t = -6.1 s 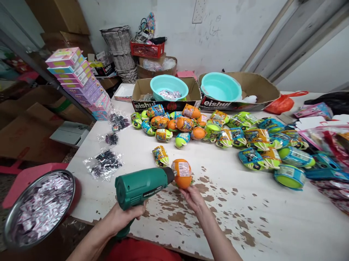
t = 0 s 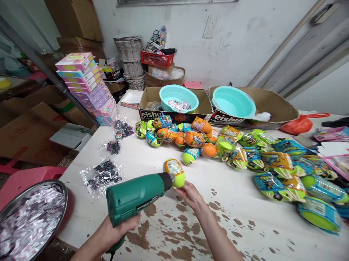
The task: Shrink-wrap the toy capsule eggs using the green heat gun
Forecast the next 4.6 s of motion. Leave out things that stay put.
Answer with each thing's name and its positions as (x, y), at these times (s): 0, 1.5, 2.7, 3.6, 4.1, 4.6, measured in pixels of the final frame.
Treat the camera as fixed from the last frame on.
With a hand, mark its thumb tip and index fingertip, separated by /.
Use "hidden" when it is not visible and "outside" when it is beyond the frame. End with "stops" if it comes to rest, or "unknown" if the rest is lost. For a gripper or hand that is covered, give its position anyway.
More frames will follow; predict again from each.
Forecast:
green heat gun: (135, 197) (178, 155) hidden (148, 201) (184, 158) (177, 161)
green egg with blue sleeve: (190, 155) (190, 155) (179, 177) (184, 190) hidden hidden
left hand: (138, 215)/(140, 215) (177, 170)/(176, 170) unknown

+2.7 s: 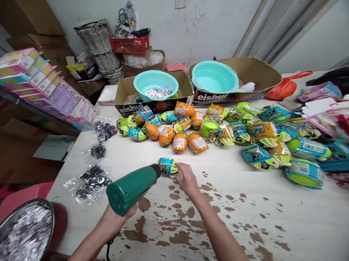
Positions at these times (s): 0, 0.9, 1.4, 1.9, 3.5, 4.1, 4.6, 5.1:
green heat gun: hidden (125, 205) (164, 150) (157, 154) hidden hidden (146, 140) (143, 138)
green egg with blue sleeve: (168, 167) (175, 180) hidden hidden hidden hidden hidden hidden
orange egg with orange sleeve: (180, 143) (180, 143) (180, 143) (180, 143) (191, 172) (198, 186) hidden hidden
right hand: (179, 174)/(174, 165) (184, 193)/(184, 193) unknown

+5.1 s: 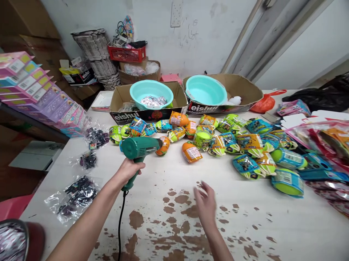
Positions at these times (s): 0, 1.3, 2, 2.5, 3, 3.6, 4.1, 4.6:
green heat gun: (138, 148) (114, 196) (125, 210) (164, 221) (172, 162) (149, 165) (144, 157) (137, 181)
orange egg with orange sleeve: (163, 146) (154, 174) (181, 225) hidden hidden hidden hidden hidden
orange egg with orange sleeve: (191, 152) (191, 152) (191, 152) (191, 152) (191, 152) (179, 155) (174, 150) (168, 161)
left hand: (144, 164)/(143, 161) (118, 214)/(114, 215) (124, 244)/(122, 244) (162, 246)/(160, 246) (176, 181)/(174, 178) (155, 182)/(154, 181) (149, 172)/(148, 171) (141, 198)/(139, 200)
right hand: (198, 190)/(203, 183) (166, 183)/(161, 178) (199, 233)/(191, 228) unknown

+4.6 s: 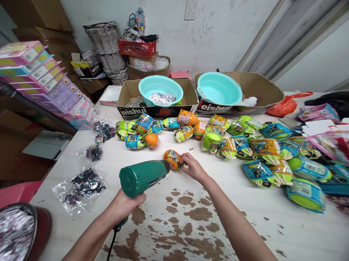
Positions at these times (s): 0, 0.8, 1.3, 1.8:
green heat gun: (142, 178) (135, 205) (174, 225) (225, 253)
orange egg with orange sleeve: (173, 159) (214, 235) hidden hidden
green egg with blue sleeve: (260, 173) (260, 173) (260, 173) (245, 197)
left hand: (145, 196)/(144, 198) (143, 226)/(138, 229) (187, 260)/(178, 255) outside
right hand: (183, 167)/(180, 164) outside/(234, 254) (308, 260)/(302, 241) (276, 216)/(265, 206)

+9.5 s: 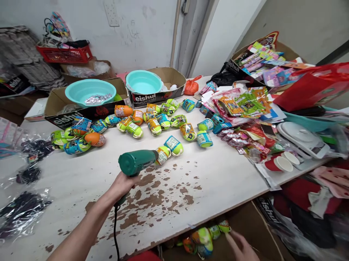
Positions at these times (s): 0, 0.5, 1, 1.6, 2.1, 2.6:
green heat gun: (136, 162) (128, 171) (123, 173) (126, 189) (141, 166) (155, 153)
green egg with orange sleeve: (162, 154) (157, 156) (161, 154) (169, 168) (177, 179) (213, 247)
left hand: (140, 178)/(136, 178) (133, 186)/(129, 188) (131, 186)/(131, 186) (130, 203)/(130, 205) (148, 184)/(146, 187) (158, 168)/(156, 167)
right hand: (224, 234)/(228, 232) (168, 158)/(165, 154) (167, 161)/(170, 160) (173, 175)/(174, 173) (186, 182)/(186, 180) (231, 245)/(229, 240)

